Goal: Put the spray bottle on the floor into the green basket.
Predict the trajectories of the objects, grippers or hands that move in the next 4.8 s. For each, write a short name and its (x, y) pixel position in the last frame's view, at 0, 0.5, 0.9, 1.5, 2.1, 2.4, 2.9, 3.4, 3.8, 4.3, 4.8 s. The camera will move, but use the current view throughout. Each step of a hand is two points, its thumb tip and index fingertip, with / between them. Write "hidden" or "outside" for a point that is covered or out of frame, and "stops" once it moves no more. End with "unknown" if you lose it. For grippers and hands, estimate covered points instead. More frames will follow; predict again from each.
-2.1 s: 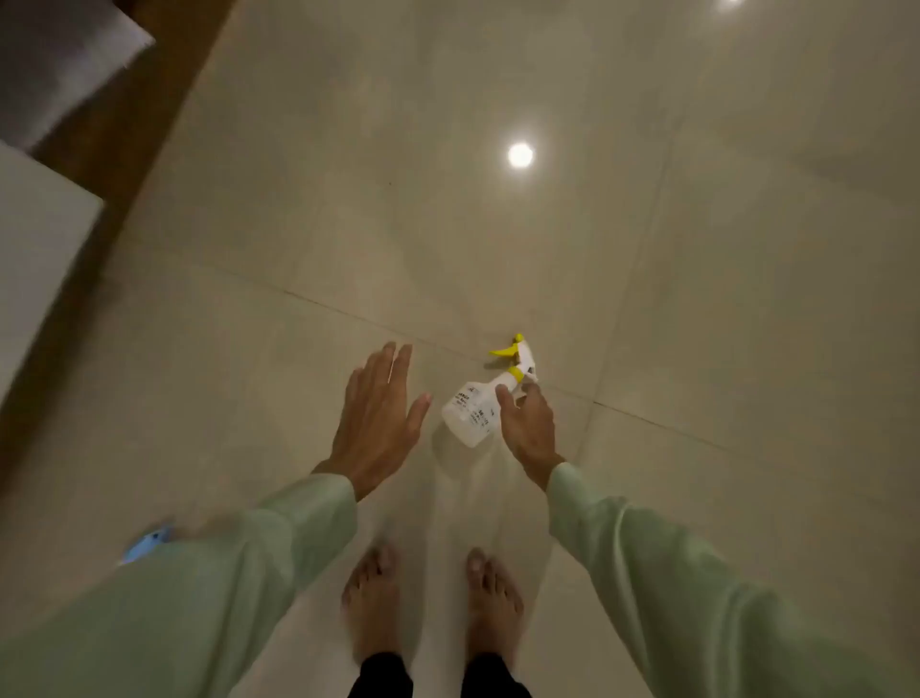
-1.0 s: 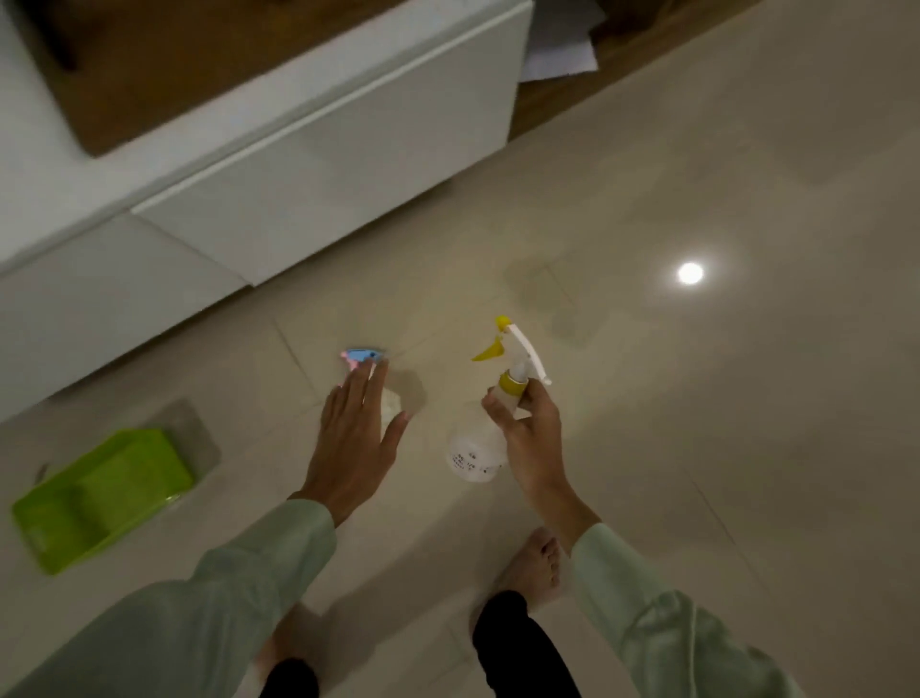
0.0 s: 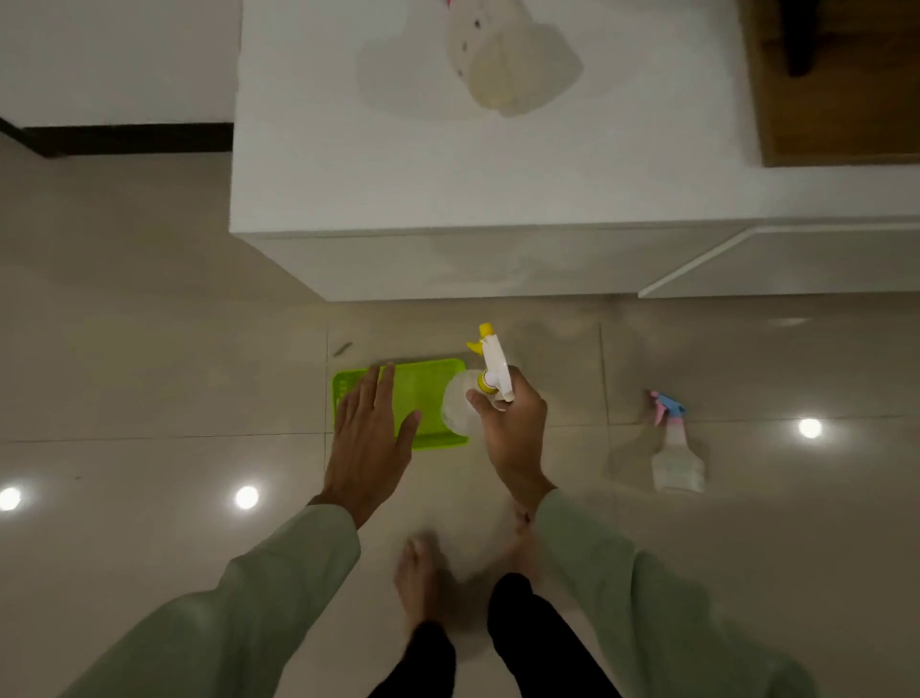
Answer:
spray bottle with yellow nozzle: (477, 386) (430, 384) stops
spray bottle with blue and pink head: (676, 449) (676, 449) (676, 449) (676, 449) (676, 449) (668, 450) (654, 430) (442, 423) (353, 396) (359, 390) (364, 393)
left hand: (415, 412)/(386, 368) (402, 386)/(385, 353) (400, 381)/(385, 347) (494, 396)/(485, 349) (654, 423)/(648, 388) (642, 429)/(641, 396) (593, 421)/(585, 378) (363, 427)/(350, 380) (301, 407)/(289, 370) (315, 400)/(304, 368) (314, 398)/(303, 362)
right hand: (470, 394)/(484, 382) (424, 391)/(433, 382) (428, 392)/(437, 378) (546, 413)/(580, 387) (687, 437)/(716, 428) (663, 438)/(670, 437) (647, 417)/(657, 407) (429, 427)/(454, 406) (341, 393)/(365, 381) (349, 400)/(363, 388) (350, 423)/(385, 379)

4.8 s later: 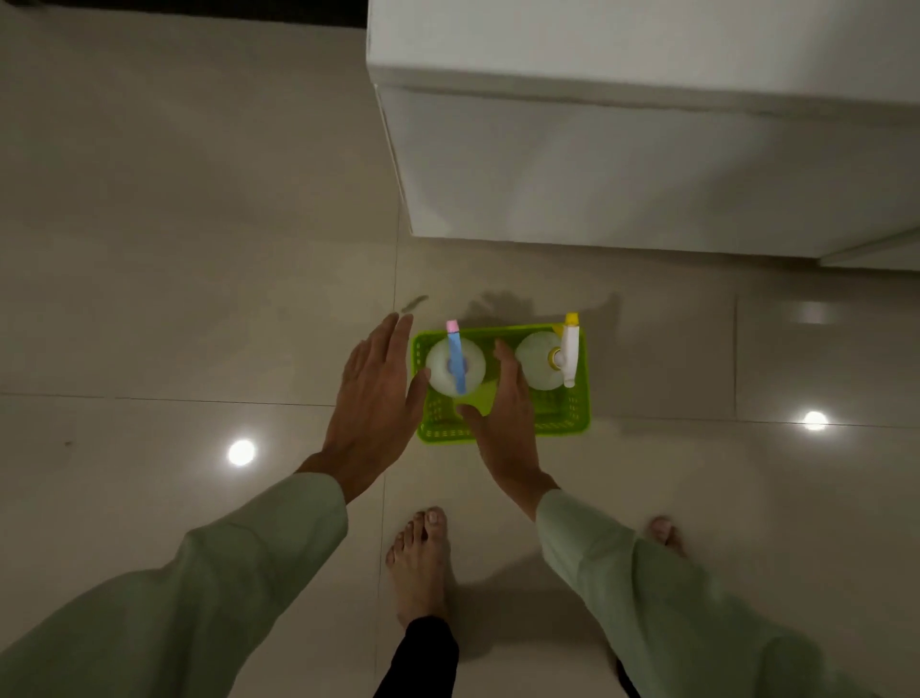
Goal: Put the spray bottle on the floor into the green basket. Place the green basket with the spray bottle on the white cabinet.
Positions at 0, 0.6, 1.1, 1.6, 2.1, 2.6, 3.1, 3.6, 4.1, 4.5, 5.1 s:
spray bottle with red collar: outside outside outside outside outside (612, 386) (512, 401) stops
left hand: (423, 369)/(405, 317) (782, 253)/(721, 112) outside outside outside (553, 372)/(515, 290) (452, 407)/(438, 353) (446, 410)/(433, 364) (465, 396)/(449, 352) (478, 366)/(450, 333) (472, 358)/(454, 343)
right hand: (451, 403)/(497, 348) outside outside outside outside (613, 402)/(633, 345) (494, 408)/(516, 390) (491, 409)/(509, 397) (489, 435)/(534, 394) (570, 405)/(592, 368) (544, 367)/(552, 355)

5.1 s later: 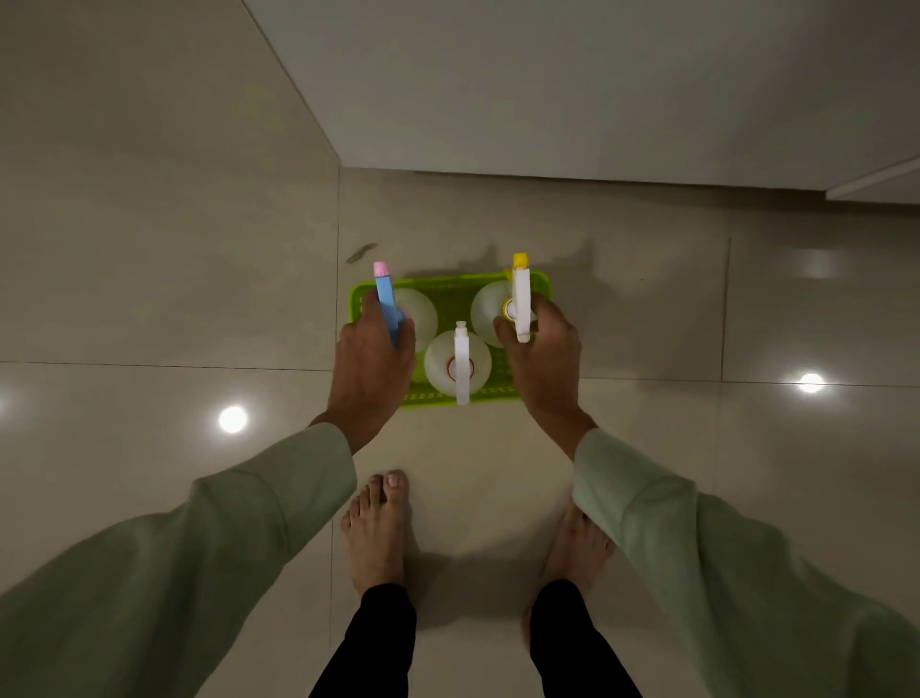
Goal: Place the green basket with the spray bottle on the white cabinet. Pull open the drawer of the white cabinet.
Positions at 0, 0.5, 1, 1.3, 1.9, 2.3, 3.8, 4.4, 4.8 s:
spray bottle with yellow nozzle: (507, 309) (509, 309) (509, 310) (509, 310) (543, 313) (782, 234) outside stops
spray bottle with blue and pink head: (400, 314) (400, 316) (399, 317) (399, 317) (405, 316) (460, 240) outside stops
spray bottle with red collar: (459, 364) (459, 364) (459, 364) (459, 364) (478, 377) (634, 378) outside stops
green plastic basket: (453, 337) (453, 337) (453, 337) (453, 337) (471, 350) (596, 324) outside stops
white cabinet drawer: (589, 89) (589, 89) (589, 89) (589, 89) (589, 89) (589, 89) (589, 89) (593, 108) (663, 173)
left hand: (409, 310)/(390, 293) (412, 314)/(394, 288) (390, 360)/(369, 308) (387, 372)/(347, 331) (357, 389)/(359, 341) (351, 409)/(366, 280) (460, 61)/(467, 92) (417, 146)/(472, 144) (538, 251)/(537, 225)
right hand: (500, 321)/(511, 307) (497, 337)/(525, 292) (548, 364)/(579, 319) (539, 359)/(560, 329) (589, 386)/(572, 360) (870, 387)/(836, 322) (833, 126)/(796, 137) (700, 164)/(619, 167) (656, 264)/(647, 252)

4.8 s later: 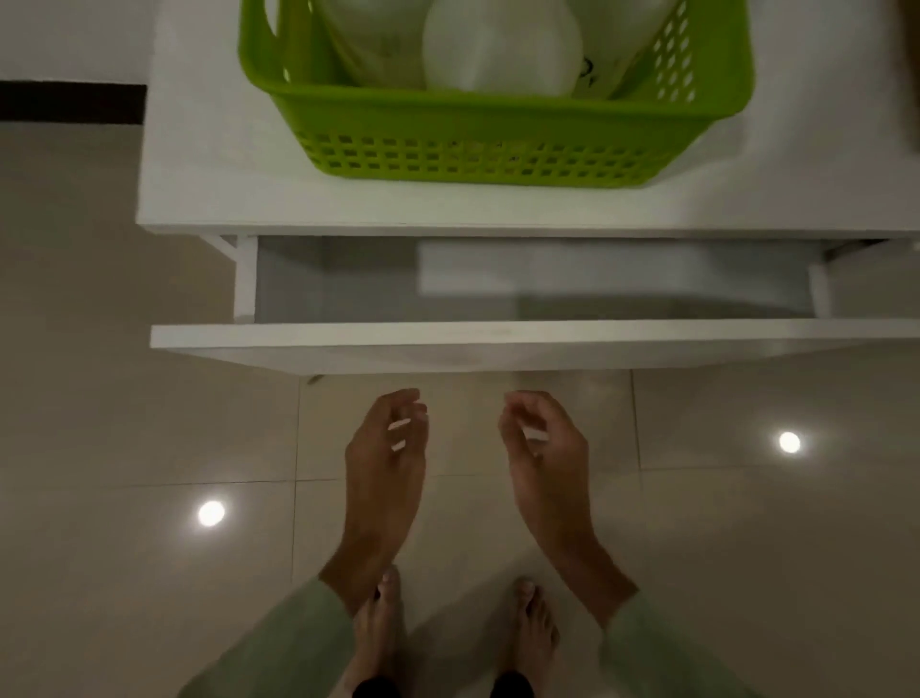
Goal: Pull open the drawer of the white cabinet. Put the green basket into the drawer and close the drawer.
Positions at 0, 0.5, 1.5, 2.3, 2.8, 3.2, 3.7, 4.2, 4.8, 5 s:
spray bottle with yellow nozzle: (621, 36) (621, 36) (621, 36) outside (680, 243) (630, 344) (584, 368) (585, 380) (585, 380) (580, 343)
spray bottle with blue and pink head: (374, 36) (374, 36) (374, 36) (367, 2) (385, 267) (441, 342) (456, 369) (457, 382) (457, 382) (457, 344)
spray bottle with red collar: (500, 43) (500, 43) (500, 43) (512, 40) (563, 394) (542, 432) (525, 428) (522, 439) (522, 439) (519, 400)
green plastic basket: (492, 86) (492, 86) (492, 86) (486, 84) (525, 349) (526, 398) (517, 408) (518, 414) (518, 414) (517, 377)
white cabinet drawer: (510, 345) (536, 399) (557, 567) (557, 567) (557, 567) (557, 567) (557, 567) (557, 567) (553, 551) (545, 499)
left hand: (417, 411)/(420, 389) (432, 436)/(436, 377) (435, 385)/(434, 330) (267, 80)/outside (274, 413)/(258, 302) (365, 432)/(361, 375) (403, 428)/(392, 394) (417, 444)/(380, 406) (480, 588)/(501, 539) (473, 533)/(494, 484)
right hand: (511, 410)/(507, 399) (569, 437)/(556, 372) (642, 388)/(644, 342) (746, 93)/(694, 30) (773, 391)/(777, 267) (677, 441)/(665, 363) (624, 416)/(610, 384) (604, 434)/(623, 396) (597, 569)/(568, 526) (602, 505)/(575, 474)

